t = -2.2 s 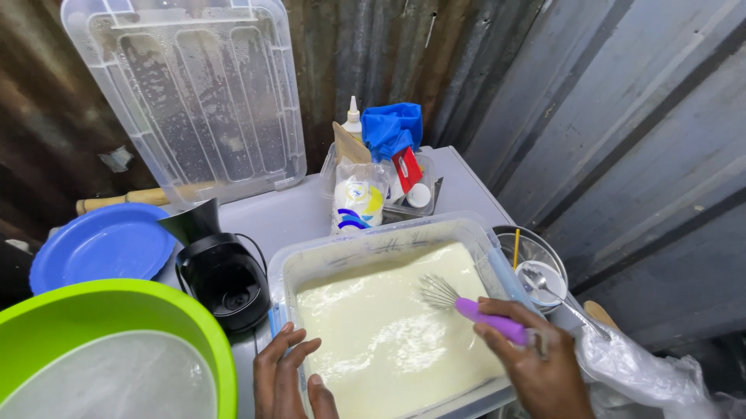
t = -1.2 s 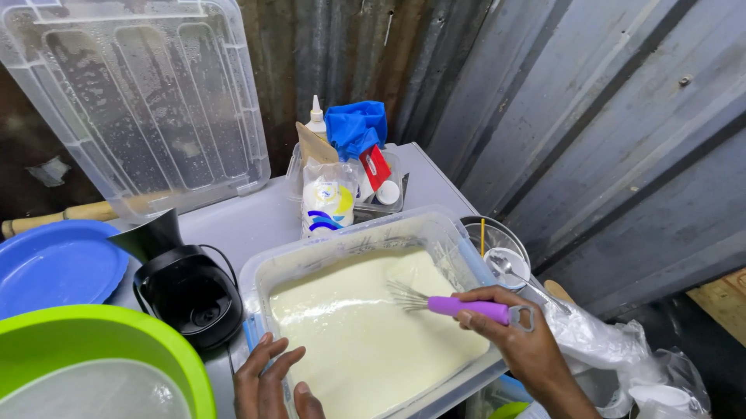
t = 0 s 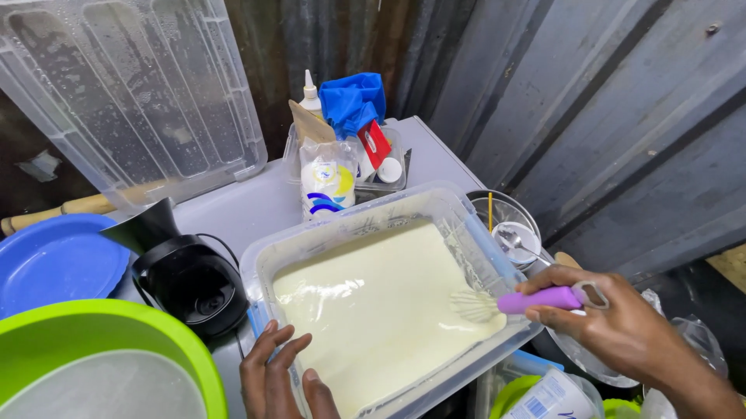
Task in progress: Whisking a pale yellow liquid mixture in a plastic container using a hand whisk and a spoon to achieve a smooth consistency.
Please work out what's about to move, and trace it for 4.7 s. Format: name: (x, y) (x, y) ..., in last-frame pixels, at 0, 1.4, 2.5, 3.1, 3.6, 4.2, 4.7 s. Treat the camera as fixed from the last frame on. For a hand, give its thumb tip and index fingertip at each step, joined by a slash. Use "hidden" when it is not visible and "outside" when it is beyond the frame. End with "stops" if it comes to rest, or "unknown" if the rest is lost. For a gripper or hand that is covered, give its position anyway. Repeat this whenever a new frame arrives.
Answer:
wire whisk with purple handle: (522, 303) (443, 277) (439, 267) (340, 301) (437, 270) (460, 338) (356, 320)
right hand: (526, 307)/(520, 307) (448, 301)/(440, 270) (514, 265)/(494, 263) (347, 329)/(338, 301) (439, 296)/(422, 265) (466, 347)/(451, 337) (364, 357)/(350, 329)

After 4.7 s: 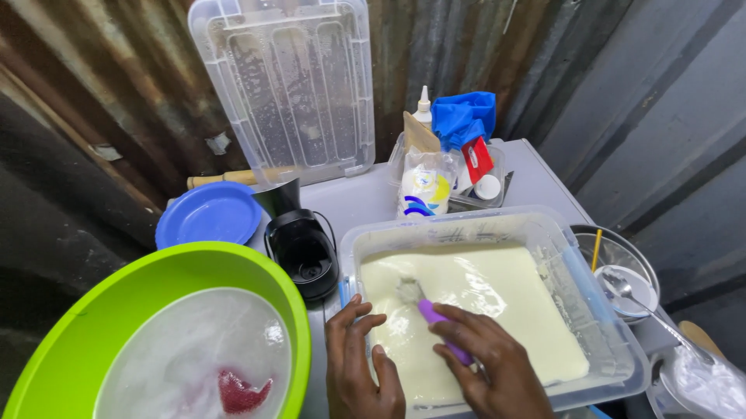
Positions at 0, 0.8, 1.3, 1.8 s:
wire whisk with purple handle: (434, 315) (593, 357) (582, 338) (575, 343)
left hand: (372, 352)/(384, 323) (377, 356)/(389, 324) (356, 354)/(350, 313) (251, 355)/(222, 321)
right hand: (435, 352)/(427, 322) (611, 351)/(603, 345) (640, 329)/(674, 315) (629, 338)/(648, 317)

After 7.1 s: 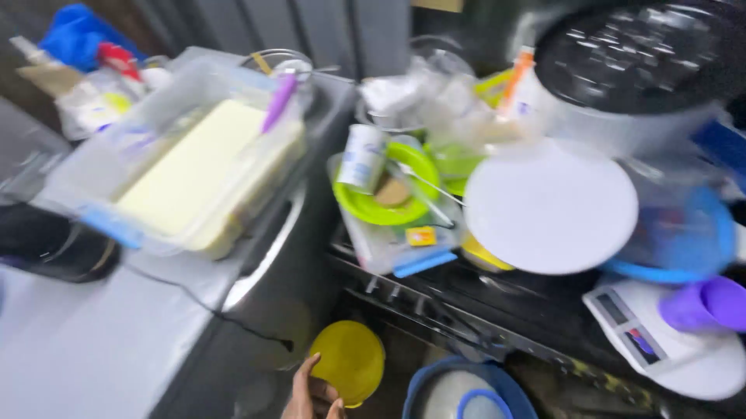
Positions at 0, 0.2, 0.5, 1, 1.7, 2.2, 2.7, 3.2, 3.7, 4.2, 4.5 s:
wire whisk with purple handle: (273, 114) (273, 114) (273, 114) (257, 128) (219, 167) (266, 98) (215, 168) (190, 194) (252, 101) (206, 156) (217, 144)
left hand: (336, 398)/(312, 359) (220, 356)/(208, 332) (50, 314)/(32, 296) (86, 179)/(42, 186) (72, 156)/(71, 158) (78, 156)/(77, 157) (77, 155)/(77, 157) (76, 157)/(76, 158) (77, 156)/(77, 157) (79, 156)/(78, 158) (71, 156)/(79, 157)

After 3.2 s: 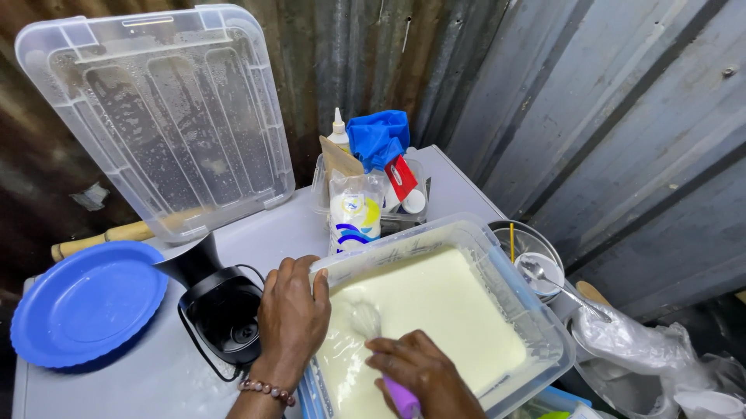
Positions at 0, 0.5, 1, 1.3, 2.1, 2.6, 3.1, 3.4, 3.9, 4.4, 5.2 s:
wire whisk with purple handle: (385, 363) (518, 322) (431, 344) (444, 327) (421, 307) (416, 321) (502, 309) (540, 305) (495, 295) (510, 362) (457, 325)
right hand: (377, 383)/(363, 357) (500, 323)/(496, 309) (437, 314)/(430, 324) (485, 298)/(472, 307) (428, 316)/(416, 298) (416, 338)/(402, 313) (499, 312)/(494, 302) (560, 298)/(547, 292) (499, 315)/(484, 287) (510, 366)/(499, 353) (457, 352)/(445, 316)

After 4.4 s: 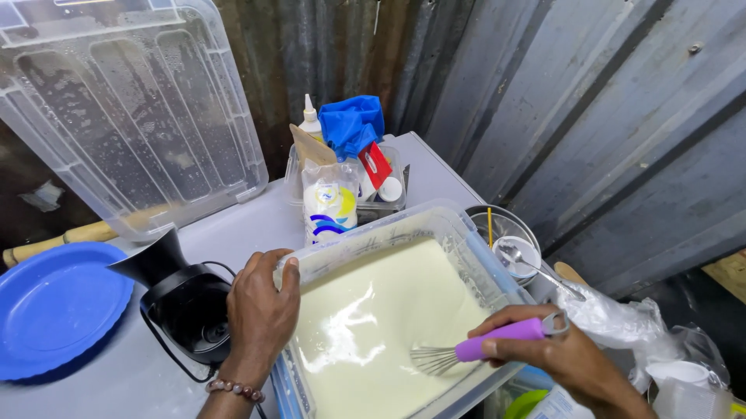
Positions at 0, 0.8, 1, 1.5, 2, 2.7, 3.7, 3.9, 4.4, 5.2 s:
wire whisk with purple handle: (484, 346) (430, 314) (470, 311) (527, 328) (421, 393) (350, 340) (518, 334) (479, 359) (340, 378) (464, 283)
left hand: (289, 261)/(287, 254) (286, 264)/(285, 255) (287, 264)/(285, 255) (289, 263)/(287, 253) (289, 262)/(287, 253) (269, 259)/(287, 259) (280, 260)/(290, 259) stops
right hand: (482, 350)/(472, 338) (428, 340)/(416, 304) (470, 332)/(454, 300) (529, 337)/(515, 321) (444, 416)/(412, 385) (356, 369)/(333, 342) (514, 338)/(502, 332) (477, 369)/(463, 352) outside/(344, 402) (456, 302)/(452, 275)

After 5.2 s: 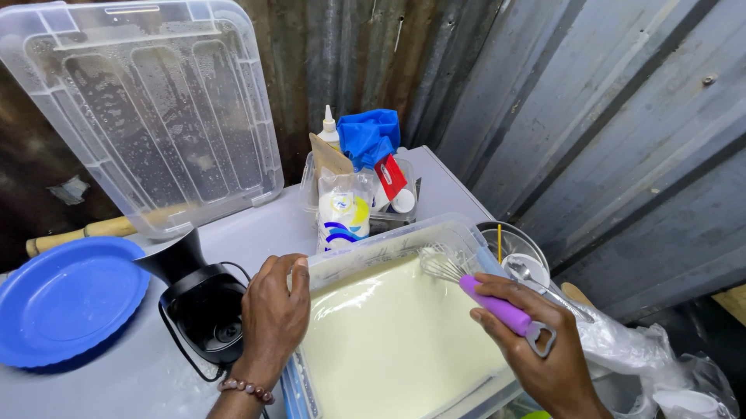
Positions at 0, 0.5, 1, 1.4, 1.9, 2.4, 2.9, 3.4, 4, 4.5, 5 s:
wire whisk with purple handle: (483, 293) (493, 314) (526, 337) (550, 355) (540, 359) (416, 362) (465, 322) outside (390, 338) (493, 309) (450, 332)
right hand: (474, 312)/(470, 285) (503, 318)/(490, 304) (525, 356)/(515, 330) (572, 381)/(559, 349) (529, 372)/(518, 353) (416, 391)/(409, 364) (476, 376)/(471, 344) outside (396, 370)/(374, 342) (493, 328)/(484, 303) (475, 315)/(467, 316)

